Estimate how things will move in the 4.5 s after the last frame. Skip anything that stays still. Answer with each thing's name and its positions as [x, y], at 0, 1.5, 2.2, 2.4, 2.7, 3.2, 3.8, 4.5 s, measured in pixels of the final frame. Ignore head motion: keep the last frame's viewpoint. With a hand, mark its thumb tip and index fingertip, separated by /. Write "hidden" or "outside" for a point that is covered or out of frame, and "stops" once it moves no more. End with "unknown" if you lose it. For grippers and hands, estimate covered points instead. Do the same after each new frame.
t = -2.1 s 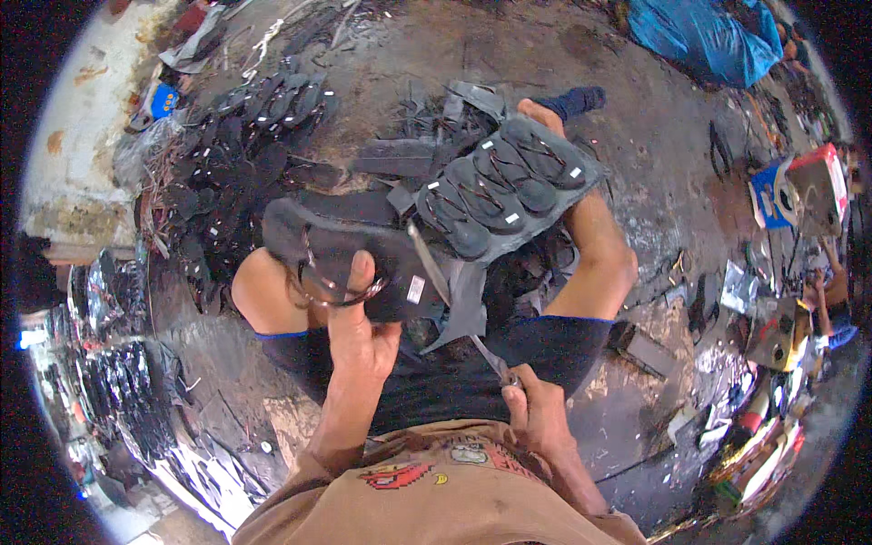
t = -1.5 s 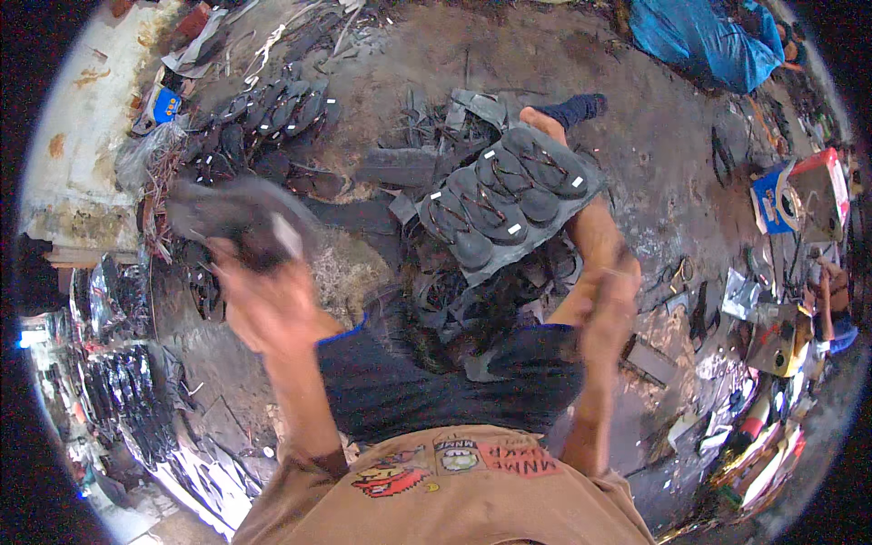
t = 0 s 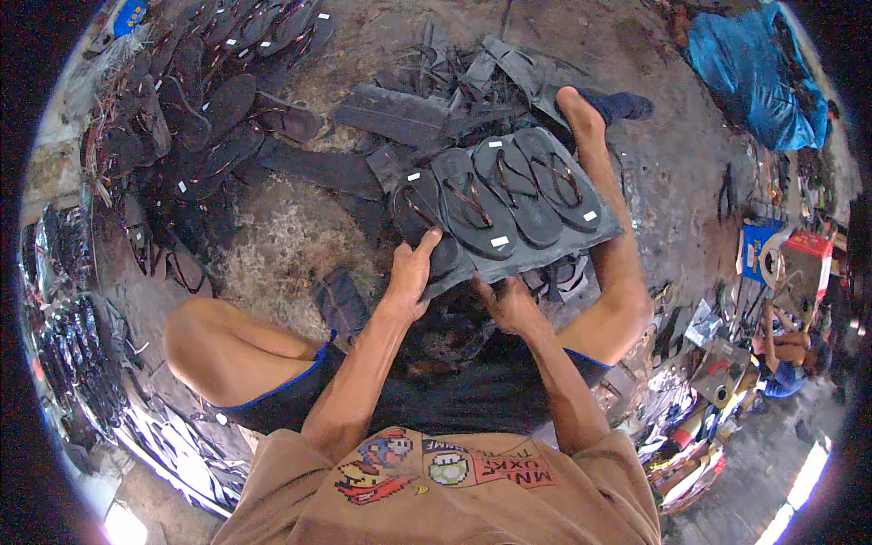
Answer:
long-bladed knife: [458, 248] [523, 399] [380, 331] [471, 353] [584, 370] [483, 345] [420, 360] [503, 170]
black flip-flop: [421, 222] hidden outside hidden hidden outside [470, 536] [538, 464]
black flip-flop: [471, 204] [479, 223] stops
left hand: [432, 227]/[438, 238] [394, 400]/[390, 349] [431, 408]/[415, 369] [402, 399]/[359, 329] [422, 361]/[386, 302] [457, 386]/[434, 339] [387, 379]/[367, 343] [438, 407]/[402, 352]
right hand: [473, 282]/[480, 277] [528, 409]/[517, 385] [480, 378]/[483, 355] [530, 298]/[514, 278] [578, 383]/[559, 354] [517, 403]/[523, 385] [464, 412]/[466, 396] [472, 224]/[447, 229]

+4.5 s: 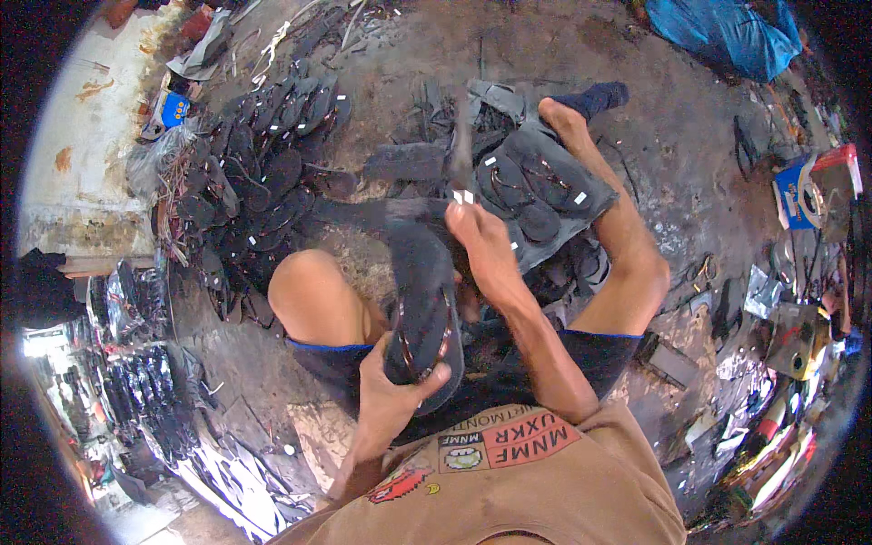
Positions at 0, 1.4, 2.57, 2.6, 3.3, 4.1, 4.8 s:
long-bladed knife: [462, 166] [431, 212] hidden hidden hidden [481, 247] [451, 220]
black flip-flop: [424, 307] [332, 316] [412, 328] [421, 331] hidden hidden hidden
black flip-flop: [478, 223] [478, 223] [478, 223] [478, 223] [483, 205] [446, 233] [442, 241]
black flip-flop: [518, 199] [518, 199] [518, 199] [518, 199] [514, 188] [480, 209] [478, 212]
black flip-flop: [553, 173] [553, 173] [553, 173] [553, 173] [546, 170] [507, 182] [503, 186]
left hand: [445, 371]/[415, 327] [361, 311]/[387, 278] [437, 366]/[428, 342] [447, 369]/[436, 342] [503, 209]/[464, 233] [457, 240]/[451, 251] [447, 247]/[446, 256]
right hand: [444, 208]/[436, 222] [465, 286]/[463, 272] [513, 346]/[506, 345] [530, 329]/[518, 335] [640, 320]/[629, 322] [500, 293]/[517, 308] [478, 248]/[490, 252]

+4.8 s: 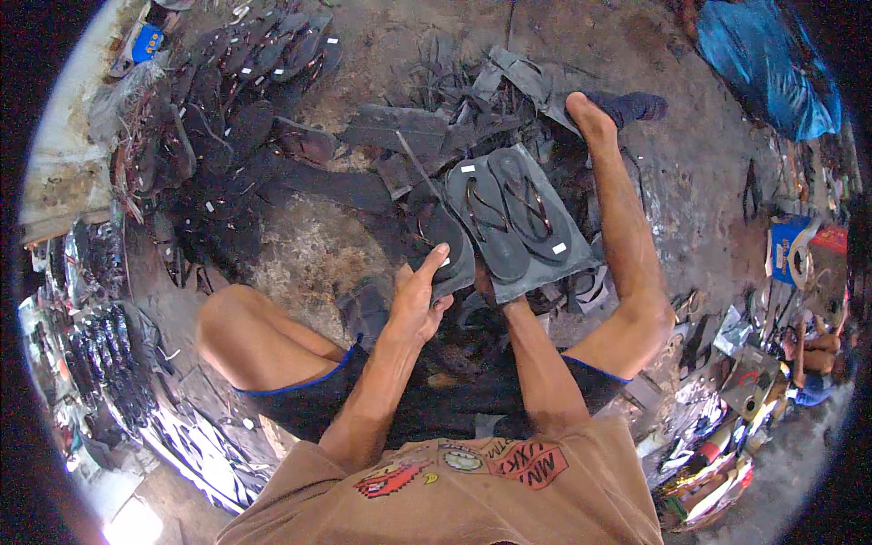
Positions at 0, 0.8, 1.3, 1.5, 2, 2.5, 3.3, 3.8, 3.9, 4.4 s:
long-bladed knife: [443, 202] [562, 194] [463, 378] [425, 337] [686, 225] [492, 387] [422, 340] [526, 173] [570, 201] [453, 416]
black flip-flop: [436, 238] [435, 421] [392, 459] [386, 452] [160, 93] [360, 320] [363, 337] [424, 344] [425, 373] [392, 459]
black flip-flop: [490, 222] [506, 221] [515, 220] stops
black flip-flop: [534, 207] [551, 214] [562, 218] stops
left hand: [444, 250]/[439, 256] [423, 387]/[413, 318] [385, 385]/[403, 356] [389, 382]/[399, 346] [191, 288]/[220, 271] [408, 356]/[405, 308] [365, 366]/[376, 341] [429, 402]/[415, 356] [396, 396]/[396, 343] [351, 399]/[370, 363]
right hand: [468, 239]/[479, 242] [512, 382]/[517, 343] [502, 435]/[513, 418] [509, 403]/[515, 371] [641, 282]/[613, 263] [511, 438]/[513, 417] [461, 399]/[472, 387] [480, 263]/[470, 267] [465, 322]/[469, 307] [499, 477]/[502, 461]

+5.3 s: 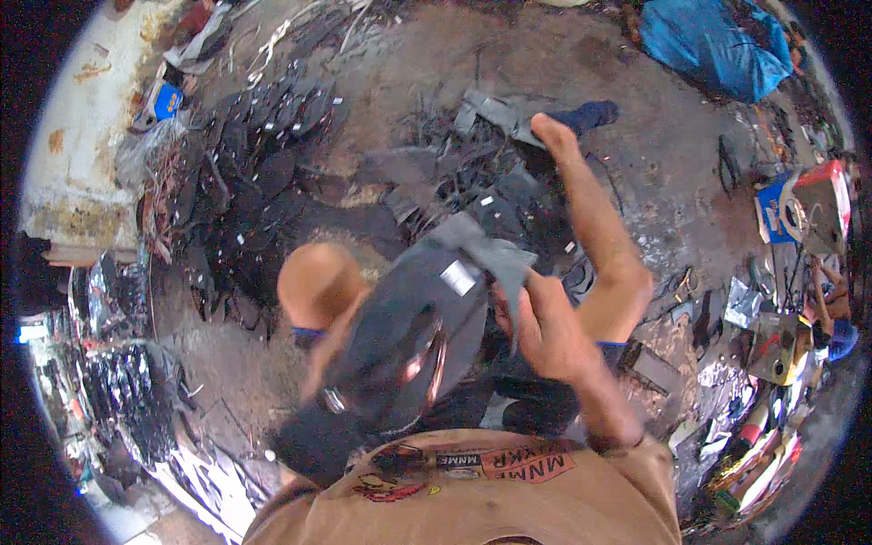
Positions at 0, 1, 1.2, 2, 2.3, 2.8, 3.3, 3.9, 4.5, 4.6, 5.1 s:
long-bladed knife: hidden [434, 313] [405, 300] [619, 282] [671, 276] [629, 317] [505, 298] [464, 247] [451, 216] [453, 212] hidden
black flip-flop: [395, 347] [395, 319] [388, 318] [386, 328] [200, 213] [234, 220] stops
black flip-flop: [500, 221] [500, 221] [500, 221] [500, 221] [500, 221] [483, 217] [438, 233] [438, 230] [439, 228] [441, 228] [401, 267]
black flip-flop: [541, 218] [541, 218] [541, 218] [541, 218] [541, 218] [526, 210] [480, 209] [481, 214] [480, 207] [482, 205] [522, 226]
left hand: [421, 334]/[427, 296] [438, 351]/[412, 313] [424, 353]/[409, 321] [416, 371]/[405, 332] [258, 255]/[289, 232] [500, 231]/[486, 244] [452, 234]/[450, 253] [459, 248]/[460, 265] [453, 240]/[456, 259] [453, 238]/[457, 257] [406, 314]/[400, 294]
right hand: [493, 288]/[486, 276] [492, 358]/[495, 349] [460, 344]/[461, 341] [433, 230]/[442, 225] [674, 260]/[655, 256] [613, 333]/[605, 328] [518, 341]/[529, 346] [487, 289]/[497, 280] [479, 258]/[483, 236] [472, 252]/[477, 230] [459, 208]/[454, 231]

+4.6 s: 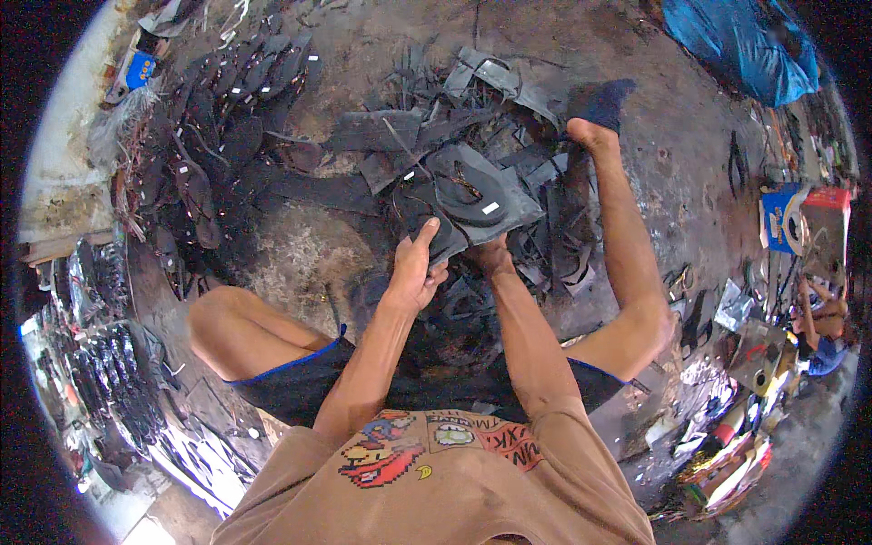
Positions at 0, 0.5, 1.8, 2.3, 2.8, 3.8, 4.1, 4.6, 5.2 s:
long-bladed knife: [436, 184] hidden [385, 321] [648, 250] [492, 372] [404, 306] [466, 152] [451, 341] [381, 323]
black flip-flop: [420, 214] [364, 286] [388, 436] [354, 242] [382, 314] [372, 330] [386, 327] [382, 442] [373, 430]
black flip-flop: [469, 185] [509, 205] stops
left hand: [434, 221]/[438, 241] [375, 332]/[369, 299] [394, 377]/[388, 346] [366, 281]/[357, 249] [438, 341]/[426, 303] [390, 371]/[391, 346] [413, 382]/[392, 344] [359, 338]/[391, 324] [391, 365]/[395, 327]
right hand: [455, 228]/[462, 204] [442, 190]/[435, 213] [464, 370]/[469, 339] [623, 298]/[612, 286] [509, 428]/[514, 413] [450, 369]/[459, 355] [450, 233]/[438, 241] [498, 407]/[491, 386] [474, 359]/[476, 312]

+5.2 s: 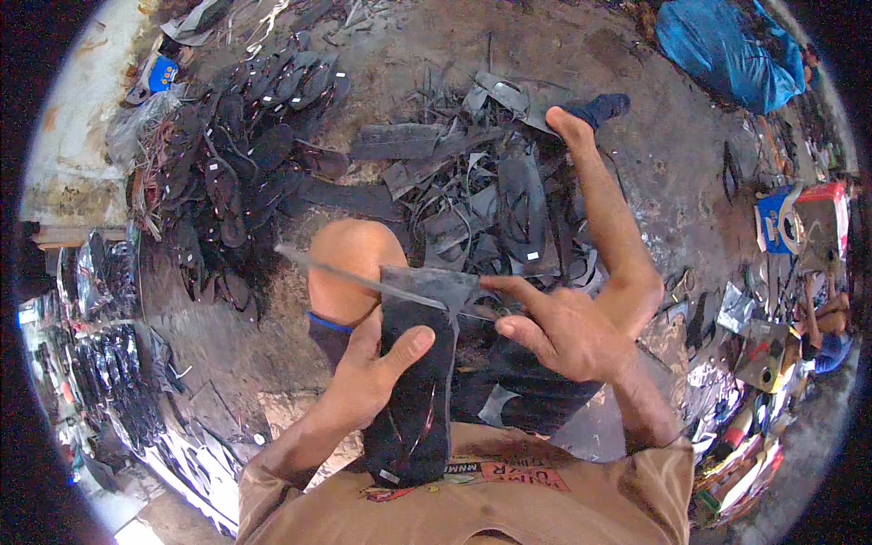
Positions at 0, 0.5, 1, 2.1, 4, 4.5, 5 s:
long-bladed knife: [416, 297] [487, 145] [486, 330] [710, 361] [408, 295] [517, 155] [517, 352]
black flip-flop: [411, 388] [359, 258] [378, 258] hidden [348, 115] stops
black flip-flop: [520, 211] [520, 211] [520, 211] [520, 211] [418, 390] [397, 259] [411, 261]
left hand: [429, 328]/[427, 304] [458, 298]/[461, 272] [396, 274]/[402, 245] [473, 176]/[482, 144] [424, 342]/[423, 322] [451, 349]/[453, 268] [423, 267]/[417, 254]
right hand: [502, 326]/[501, 290] [516, 255]/[506, 240] [517, 374]/[527, 358] [704, 341]/[693, 339] [482, 339]/[478, 306] [533, 273]/[548, 219] [540, 402]/[535, 401]

